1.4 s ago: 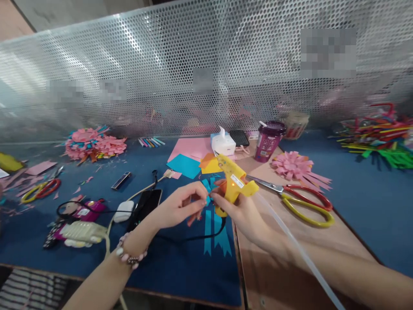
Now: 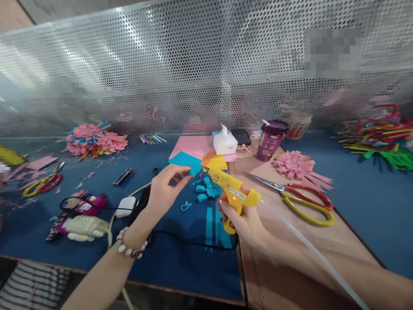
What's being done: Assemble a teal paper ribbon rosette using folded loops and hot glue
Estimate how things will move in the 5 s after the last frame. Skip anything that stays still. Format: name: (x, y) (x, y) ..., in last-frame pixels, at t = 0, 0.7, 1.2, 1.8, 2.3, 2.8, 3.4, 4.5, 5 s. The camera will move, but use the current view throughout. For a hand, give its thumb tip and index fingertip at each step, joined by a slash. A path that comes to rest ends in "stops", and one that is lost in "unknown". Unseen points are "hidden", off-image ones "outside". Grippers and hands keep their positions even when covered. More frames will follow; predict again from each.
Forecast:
small teal paper loop: (193, 171) (195, 173) (195, 174) (195, 174) (195, 174) (196, 174) (196, 175) (153, 159) (161, 159)
left hand: (191, 177)/(191, 170) (192, 179)/(194, 172) (193, 180)/(194, 173) (192, 180)/(194, 173) (191, 180)/(195, 173) (191, 180)/(195, 173) (191, 180)/(195, 174) (152, 165)/(144, 156) (162, 165)/(155, 156)

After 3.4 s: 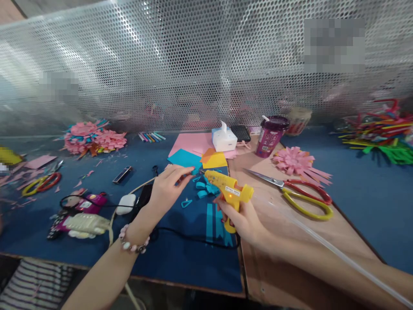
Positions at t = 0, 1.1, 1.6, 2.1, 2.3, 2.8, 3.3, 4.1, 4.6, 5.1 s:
yellow hot glue gun: (230, 189) hidden hidden (117, 165) stops
small teal paper loop: (196, 171) (152, 155) (160, 156) (169, 161) (192, 169) (206, 181) (203, 176) (200, 198) (201, 198) (199, 180)
teal paper ribbon rosette: (206, 187) (206, 187) (206, 187) (206, 187) (206, 187) (216, 189) (218, 174) (221, 175) (225, 171) (225, 173)
left hand: (191, 177)/(194, 170) (152, 161)/(143, 152) (161, 162)/(154, 153) (170, 168)/(164, 159) (190, 176)/(187, 168) (204, 187)/(201, 181) (204, 183)/(198, 177) (198, 176)/(194, 177) (204, 202)/(210, 197) (196, 180)/(196, 174)

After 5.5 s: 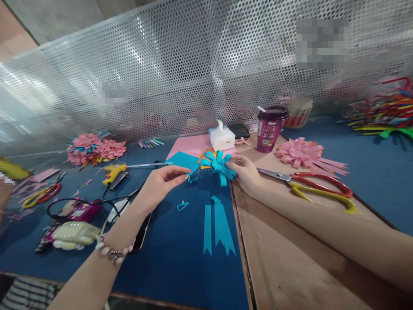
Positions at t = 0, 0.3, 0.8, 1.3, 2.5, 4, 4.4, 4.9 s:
teal paper ribbon rosette: (218, 165) (217, 167) (213, 171) (218, 167) (210, 173) (211, 175) (212, 173) (210, 176)
right hand: (225, 162)/(231, 158) (224, 163)/(235, 156) (221, 169)/(233, 164) (225, 166)/(236, 163) (219, 171)/(226, 164) (218, 173)/(225, 164) (219, 172)/(226, 164) (217, 176)/(220, 163)

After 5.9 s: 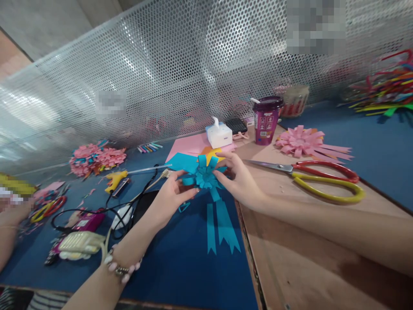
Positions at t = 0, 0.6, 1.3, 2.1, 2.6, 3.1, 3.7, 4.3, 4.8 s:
teal paper ribbon rosette: (204, 175) (203, 181) (199, 183) (186, 170) (189, 170) (189, 171) (189, 172) (191, 172) (176, 166)
left hand: (200, 189)/(193, 172) (194, 179)/(189, 168) (201, 187)/(195, 172) (187, 177)/(178, 173) (190, 177)/(182, 171) (189, 177)/(180, 170) (190, 178)/(182, 171) (192, 179)/(185, 171) (177, 170)/(172, 169)
right hand: (215, 171)/(216, 156) (209, 175)/(204, 149) (202, 166)/(198, 146) (193, 181)/(192, 179) (193, 184)/(190, 177) (192, 184)/(191, 180) (192, 186)/(194, 185) (193, 187)/(200, 186) (200, 186)/(195, 185)

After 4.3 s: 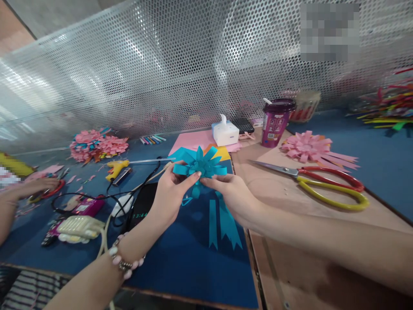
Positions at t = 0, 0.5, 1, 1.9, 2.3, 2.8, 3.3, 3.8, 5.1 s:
teal paper ribbon rosette: (199, 165) (185, 158) (184, 156) (171, 154) (172, 154) (175, 155) (179, 156) (175, 155) (181, 158)
left hand: (200, 172)/(192, 164) (186, 162)/(180, 161) (181, 161)/(180, 159) (168, 158)/(168, 158) (169, 158)/(168, 160) (172, 160)/(171, 161) (174, 159)/(174, 161) (171, 158)/(169, 161) (175, 161)/(175, 163)
right hand: (201, 181)/(206, 181) (206, 181)/(199, 179) (181, 179)/(179, 181) (200, 139)/(202, 145) (211, 179)/(192, 185) (218, 186)/(200, 192) (194, 191)/(197, 193) (196, 182)/(197, 182) (200, 191)/(201, 193)

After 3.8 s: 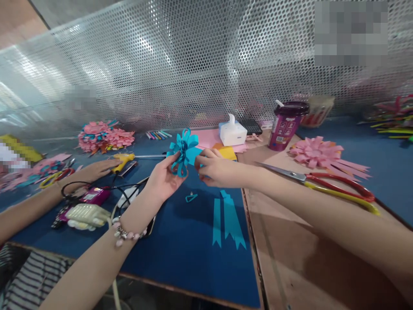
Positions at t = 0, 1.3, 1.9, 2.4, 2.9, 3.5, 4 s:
teal paper ribbon rosette: (183, 152) (189, 155) (189, 155) (190, 157) stops
left hand: (178, 155)/(177, 157) (183, 158)/(183, 159) (183, 158)/(183, 158) (185, 158)/(185, 159) stops
right hand: (202, 179)/(202, 180) (205, 189)/(205, 191) stops

